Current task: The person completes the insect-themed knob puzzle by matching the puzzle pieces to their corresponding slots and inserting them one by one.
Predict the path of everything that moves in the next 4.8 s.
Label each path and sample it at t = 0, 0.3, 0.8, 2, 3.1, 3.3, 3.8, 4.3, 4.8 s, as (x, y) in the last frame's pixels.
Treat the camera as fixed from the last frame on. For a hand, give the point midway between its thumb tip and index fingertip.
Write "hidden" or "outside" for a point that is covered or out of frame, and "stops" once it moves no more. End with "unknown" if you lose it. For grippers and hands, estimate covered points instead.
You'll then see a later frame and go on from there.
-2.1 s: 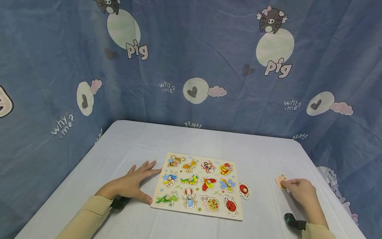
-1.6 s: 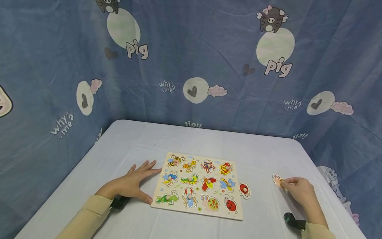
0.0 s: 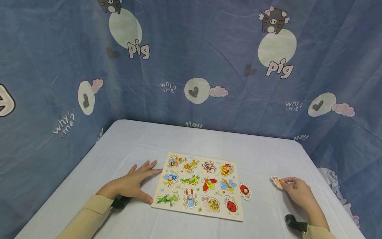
snail puzzle piece: (278, 182) (277, 181) (270, 179) (250, 179) (225, 189) (221, 193) (215, 197) (210, 200) (208, 199)
right hand: (276, 181) (273, 179) (266, 177) (245, 178) (222, 188) (217, 191) (210, 195) (206, 198) (204, 199)

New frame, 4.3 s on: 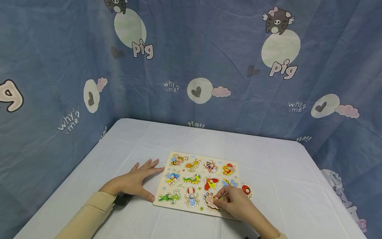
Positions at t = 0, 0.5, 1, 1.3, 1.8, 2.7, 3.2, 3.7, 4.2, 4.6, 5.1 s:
right hand: (209, 200) (207, 201) (206, 201) (206, 201) (207, 202) (207, 203) (206, 203) (212, 195) (228, 184) (240, 184) (243, 190)

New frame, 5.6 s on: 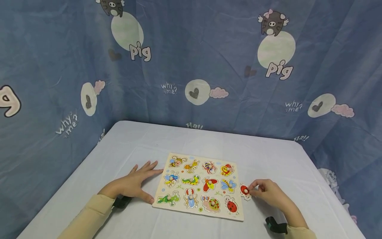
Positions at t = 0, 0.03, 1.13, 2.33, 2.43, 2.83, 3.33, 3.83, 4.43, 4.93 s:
red ladybug puzzle piece: (245, 191) (246, 191) (251, 191) (253, 191) (253, 192) (253, 190) (244, 192) (234, 201) (232, 204) (231, 205)
right hand: (242, 192) (242, 192) (243, 190) (246, 190) (247, 190) (247, 189) (238, 190) (227, 198) (225, 201) (224, 203)

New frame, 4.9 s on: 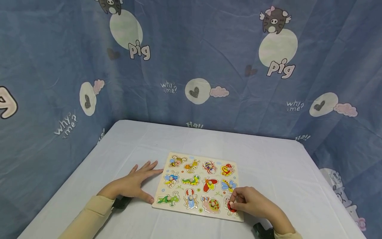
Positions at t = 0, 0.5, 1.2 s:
left hand: (154, 184) (154, 184) (149, 157)
right hand: (224, 204) (224, 203) (250, 160)

